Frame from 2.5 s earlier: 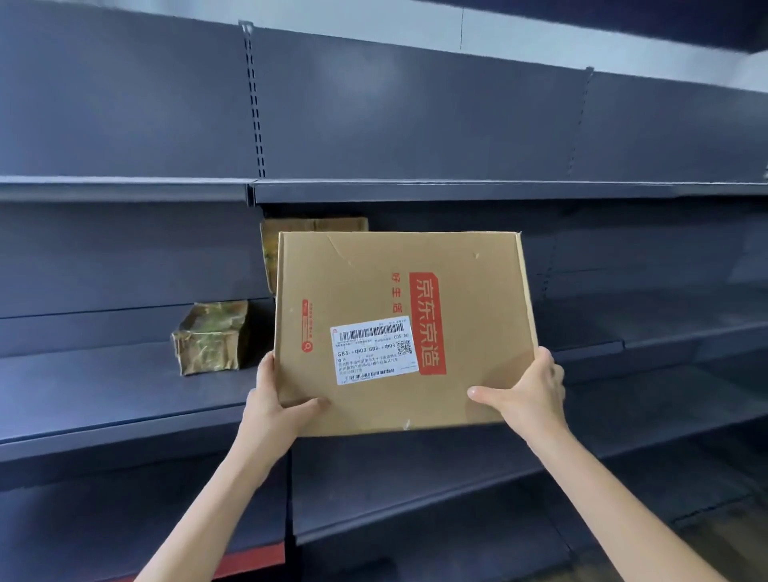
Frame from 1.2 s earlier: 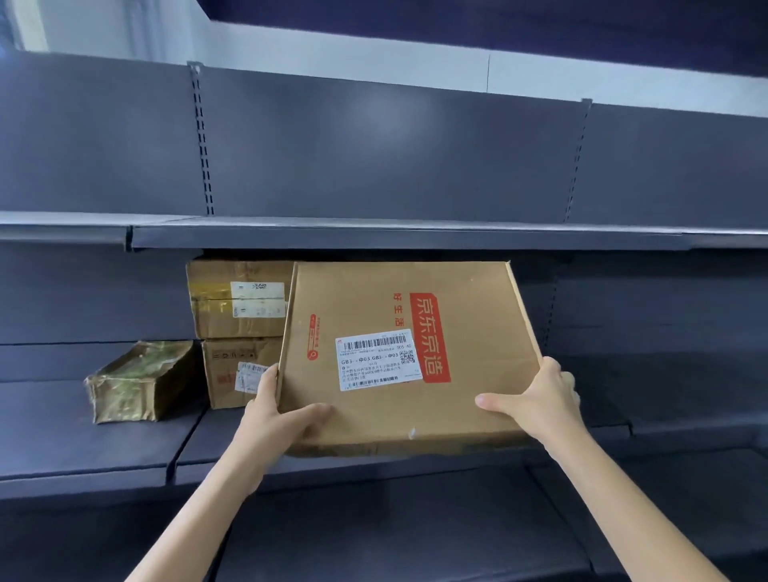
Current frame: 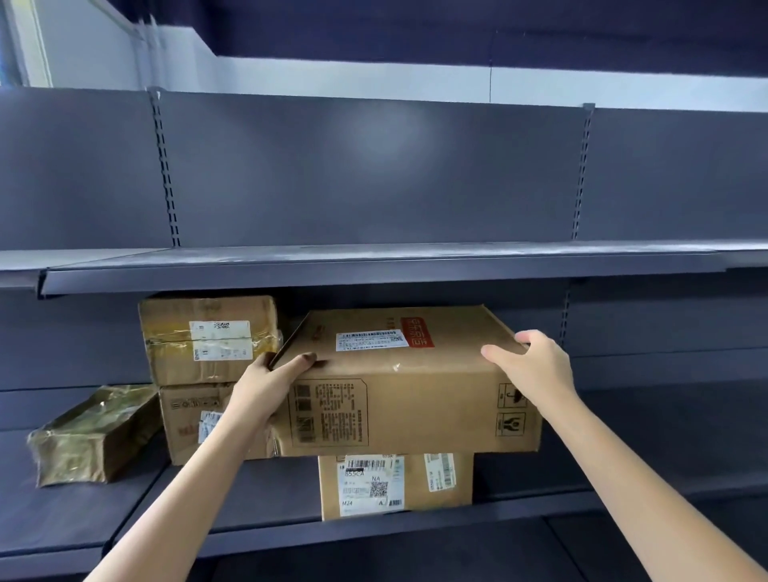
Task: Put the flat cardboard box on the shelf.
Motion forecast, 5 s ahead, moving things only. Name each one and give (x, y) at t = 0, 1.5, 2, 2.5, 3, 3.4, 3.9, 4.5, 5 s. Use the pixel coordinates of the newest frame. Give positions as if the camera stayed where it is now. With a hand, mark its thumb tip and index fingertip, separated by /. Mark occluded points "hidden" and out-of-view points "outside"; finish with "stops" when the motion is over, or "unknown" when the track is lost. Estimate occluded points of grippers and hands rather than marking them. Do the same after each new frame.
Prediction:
flat cardboard box with red logo and yellow label: (406, 378) (392, 370) (396, 371) (407, 378) (410, 372) (394, 378) (391, 366) stops
left hand: (311, 350)/(284, 351) (384, 342)/(338, 333) (367, 345)/(332, 332) (340, 344)/(334, 331) (321, 343)/(317, 329) (341, 404)/(308, 352) (336, 384)/(317, 338) (334, 385)/(314, 339) (340, 386)/(309, 342)
right hand: (485, 346)/(515, 331) (431, 396)/(461, 349) (434, 400)/(470, 341) (481, 379)/(507, 326) (470, 379)/(499, 336) (439, 385)/(478, 341) (429, 366)/(466, 330) (427, 367)/(464, 331) (433, 370)/(475, 324)

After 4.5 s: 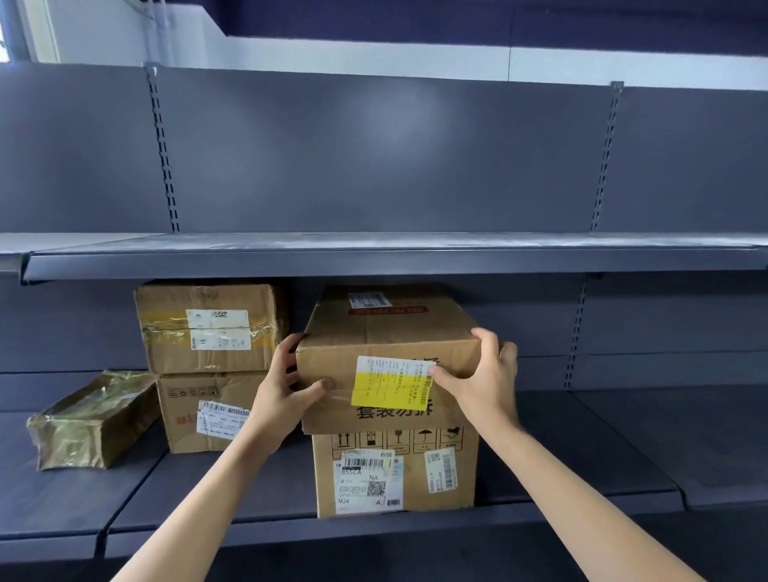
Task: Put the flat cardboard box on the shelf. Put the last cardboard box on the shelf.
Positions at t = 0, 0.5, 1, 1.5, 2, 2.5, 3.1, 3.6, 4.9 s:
flat cardboard box with red logo and yellow label: (390, 361) (392, 358) (425, 351) stops
left hand: (330, 382)/(310, 333) (337, 382)/(305, 336) (218, 509)/(218, 454) outside/(43, 576) outside outside outside outside outside
right hand: (429, 365)/(470, 328) (436, 368)/(482, 321) (385, 476)/(447, 423) outside/(245, 576) outside outside outside outside outside

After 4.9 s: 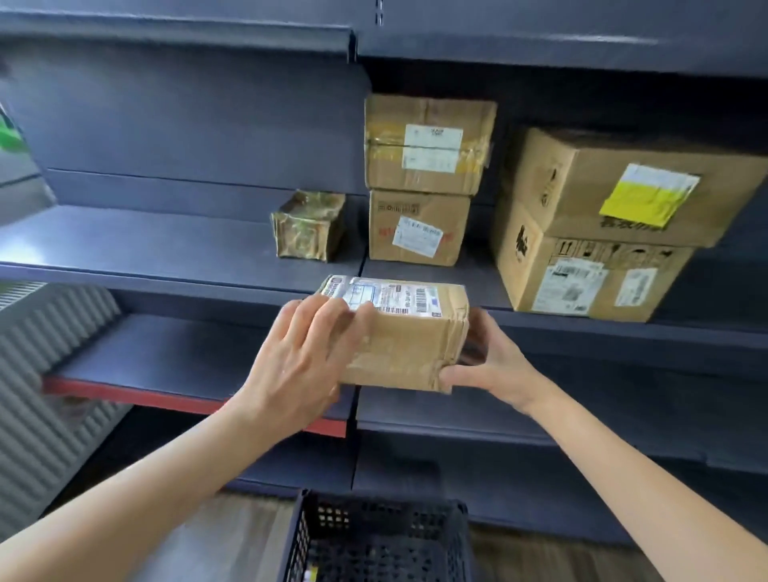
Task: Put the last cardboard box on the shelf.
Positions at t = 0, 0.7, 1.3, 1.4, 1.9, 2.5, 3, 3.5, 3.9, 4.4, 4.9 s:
small cardboard box with white shipping label: (394, 332) (407, 233) (388, 251) (376, 258) (388, 277) (341, 263) (326, 267) (291, 217) (292, 176) (306, 180) (308, 182)
left hand: (324, 370)/(359, 301) (340, 287)/(301, 145) (337, 306)/(306, 196) (340, 313)/(293, 216) (383, 358)/(338, 280) (319, 300)/(313, 277) (311, 293)/(305, 277) (275, 226)/(274, 213) (274, 176)/(275, 172) (293, 169)/(296, 173) (298, 169)/(299, 176)
right hand: (436, 383)/(442, 312) (460, 302)/(492, 190) (441, 288)/(469, 208) (443, 267)/(470, 225) (381, 297)/(428, 251) (347, 302)/(368, 257) (337, 293)/(351, 257) (297, 223)/(313, 207) (298, 172)/(312, 162) (313, 169)/(327, 165) (318, 170)/(326, 168)

